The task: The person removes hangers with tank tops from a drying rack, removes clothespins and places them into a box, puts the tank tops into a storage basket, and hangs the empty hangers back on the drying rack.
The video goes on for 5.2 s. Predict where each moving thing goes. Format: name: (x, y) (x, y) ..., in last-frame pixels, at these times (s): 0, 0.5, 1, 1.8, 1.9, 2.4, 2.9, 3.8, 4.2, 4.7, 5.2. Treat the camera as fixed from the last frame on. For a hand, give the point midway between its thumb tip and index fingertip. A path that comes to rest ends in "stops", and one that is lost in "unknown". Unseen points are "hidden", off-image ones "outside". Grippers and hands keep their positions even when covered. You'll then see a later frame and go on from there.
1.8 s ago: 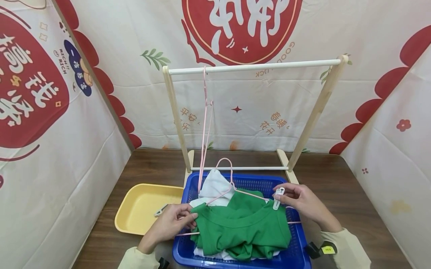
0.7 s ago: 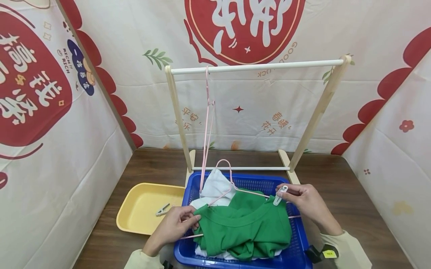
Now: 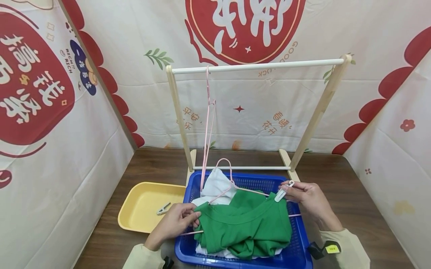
white clothespin: (282, 193) (289, 184) (275, 181) (239, 181) (236, 181) (226, 178) (217, 176) (196, 184) (191, 184) (186, 185) (181, 188)
green tank top: (244, 225) (244, 225) (244, 225) (243, 226) (243, 226) (242, 226) (241, 226) (235, 228) (229, 230) (232, 235) (233, 235)
right hand: (288, 186) (298, 177) (283, 175) (249, 179) (246, 178) (236, 177) (226, 179) (207, 185) (201, 183) (195, 186) (189, 188)

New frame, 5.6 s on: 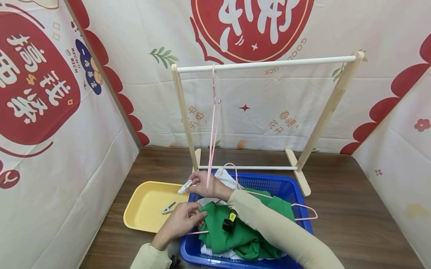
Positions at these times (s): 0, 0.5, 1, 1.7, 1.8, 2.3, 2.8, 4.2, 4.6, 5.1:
white clothespin: (185, 187) (184, 187) (184, 186) (183, 187) (183, 187) (183, 193) (180, 197) stops
pink plastic hanger: (238, 185) (238, 185) (238, 185) (238, 185) (238, 185) (238, 185) (238, 185) (238, 185) (238, 185) (247, 194)
green tank top: (239, 236) (239, 237) (238, 237) (237, 237) (237, 237) (237, 236) (240, 236) (246, 226) stops
right hand: (194, 187) (194, 187) (192, 187) (192, 185) (192, 185) (190, 185) (196, 184) (251, 179) (250, 185) (248, 192)

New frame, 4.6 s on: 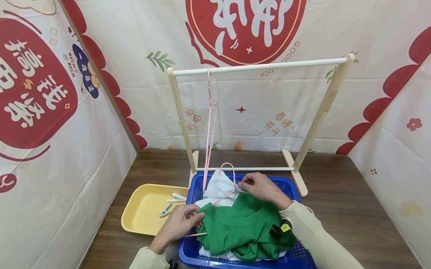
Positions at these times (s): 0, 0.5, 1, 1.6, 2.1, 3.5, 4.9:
pink plastic hanger: (236, 188) (236, 189) (237, 190) (240, 190) (246, 187) (274, 182) (279, 172)
right hand: (247, 186) (245, 192) (245, 194) (248, 194) (253, 191) (277, 180) (285, 167)

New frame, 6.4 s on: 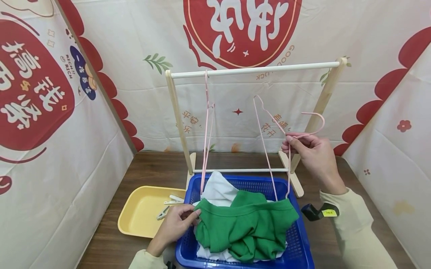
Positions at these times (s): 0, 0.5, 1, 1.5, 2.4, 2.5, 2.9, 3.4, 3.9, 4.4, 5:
pink plastic hanger: (281, 142) (289, 135) (297, 129) (303, 127) (297, 127) (297, 127) (294, 126) (292, 124) (292, 121) (290, 121) (288, 119)
left hand: (207, 215) (207, 216) (207, 215) (204, 206) (195, 193) stops
right hand: (293, 136) (302, 128) (311, 121) (319, 116) (307, 112) (305, 111) (302, 110) (299, 108) (297, 104) (295, 103) (292, 100)

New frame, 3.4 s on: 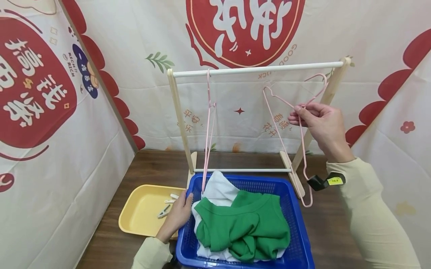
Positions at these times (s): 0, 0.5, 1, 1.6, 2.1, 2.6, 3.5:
pink plastic hanger: (294, 124) (294, 122) (292, 121) (290, 119) (291, 117) (295, 113) (292, 120)
right hand: (301, 108) (300, 104) (297, 103) (294, 100) (296, 97) (298, 90) (292, 97)

